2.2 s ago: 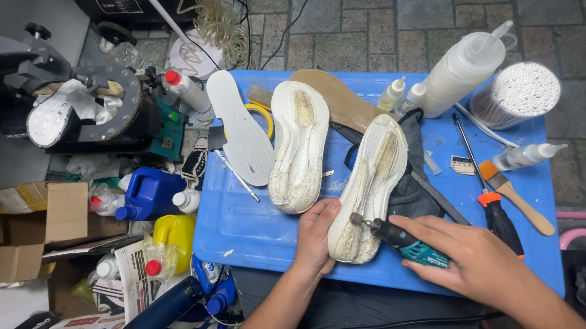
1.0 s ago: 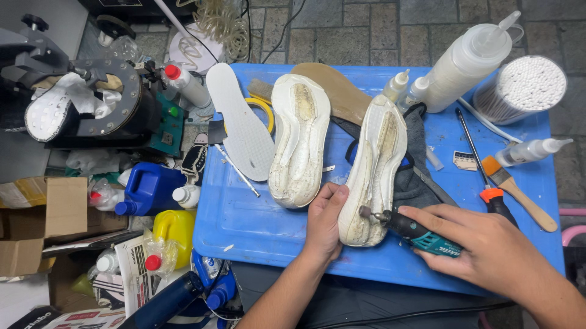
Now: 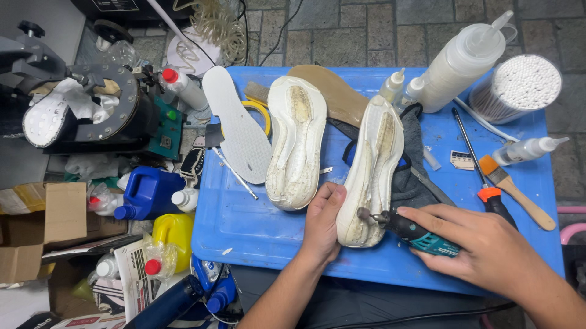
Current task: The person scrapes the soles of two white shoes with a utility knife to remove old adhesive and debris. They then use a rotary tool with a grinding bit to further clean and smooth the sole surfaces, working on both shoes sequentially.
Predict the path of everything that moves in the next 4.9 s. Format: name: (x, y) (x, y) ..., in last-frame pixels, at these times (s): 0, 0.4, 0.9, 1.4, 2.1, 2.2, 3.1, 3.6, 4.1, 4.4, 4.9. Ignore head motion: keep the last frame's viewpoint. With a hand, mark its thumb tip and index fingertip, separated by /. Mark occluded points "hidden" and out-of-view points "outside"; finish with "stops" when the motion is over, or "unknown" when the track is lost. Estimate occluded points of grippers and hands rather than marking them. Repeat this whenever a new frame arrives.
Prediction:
white shoe with worn sole: (371, 173) (371, 159) (372, 159) (370, 158) (373, 159) (373, 157) (374, 159) (375, 158) (371, 157) (372, 156) (362, 148)
teal and black rotary tool: (421, 236) (429, 236) (422, 242) (424, 243) (425, 243) (430, 239) (436, 236) (431, 248) (433, 242) (456, 235) (448, 237)
left hand: (339, 188)/(347, 196) (351, 178)/(351, 180) (353, 179)/(353, 181) (346, 176)/(349, 182) (352, 181)/(352, 186) (353, 179)/(353, 184) (357, 180)/(356, 184) (358, 179)/(357, 184) (351, 171)/(353, 177) (358, 188)/(350, 153) (349, 173)/(346, 167)
right hand: (422, 258)/(403, 210) (431, 257)/(414, 211) (424, 262)/(406, 216) (428, 265)/(406, 218) (432, 264)/(410, 219) (436, 263)/(412, 218) (442, 261)/(420, 212) (437, 268)/(413, 222) (437, 267)/(418, 219) (450, 252)/(451, 206) (437, 253)/(440, 207)

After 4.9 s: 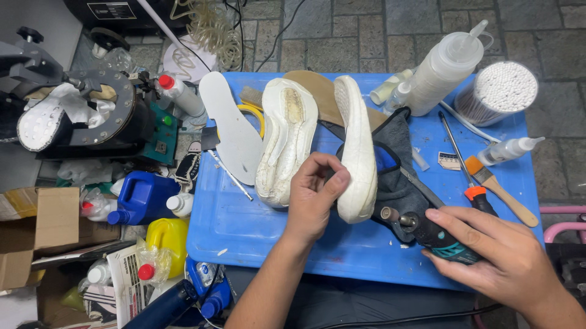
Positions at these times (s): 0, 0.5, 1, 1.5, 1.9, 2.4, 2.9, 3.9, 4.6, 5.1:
white shoe with worn sole: (357, 153) (346, 154) (348, 156) (348, 156) (348, 156) (347, 156) (341, 150) stops
teal and black rotary tool: (442, 239) (423, 229) (417, 229) (416, 231) (417, 229) (418, 232) (436, 231) (408, 214) stops
left hand: (345, 177)/(342, 171) (336, 171)/(330, 167) (338, 174)/(332, 170) (339, 174)/(332, 171) (339, 175)/(332, 173) (337, 174)/(329, 171) (338, 190)/(326, 158) (330, 162)/(327, 158) (333, 164)/(330, 161) (333, 165)/(330, 163)
right hand: (432, 255)/(433, 210) (422, 249)/(412, 204) (422, 252)/(405, 208) (422, 254)/(403, 210) (422, 252)/(406, 209) (422, 254)/(406, 211) (425, 249)/(430, 204) (415, 237)/(394, 192) (415, 237)/(394, 193) (418, 240)/(398, 195)

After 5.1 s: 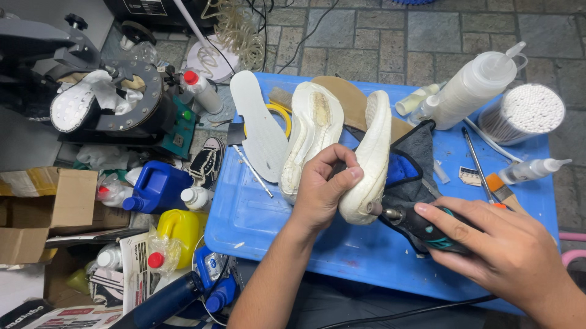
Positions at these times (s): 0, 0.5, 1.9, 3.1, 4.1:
white shoe with worn sole: (369, 160) (366, 150) (405, 170) stops
teal and black rotary tool: (431, 228) (469, 239) (438, 254) (432, 256) (429, 264)
left hand: (359, 172)/(354, 170) (361, 206)/(357, 157) (394, 198)/(398, 169) (392, 197)/(397, 169) (388, 196)/(393, 170)
right hand: (436, 254)/(421, 207) (452, 256)/(466, 208) (421, 275)/(444, 220) (415, 277)/(437, 224) (414, 283)/(432, 231)

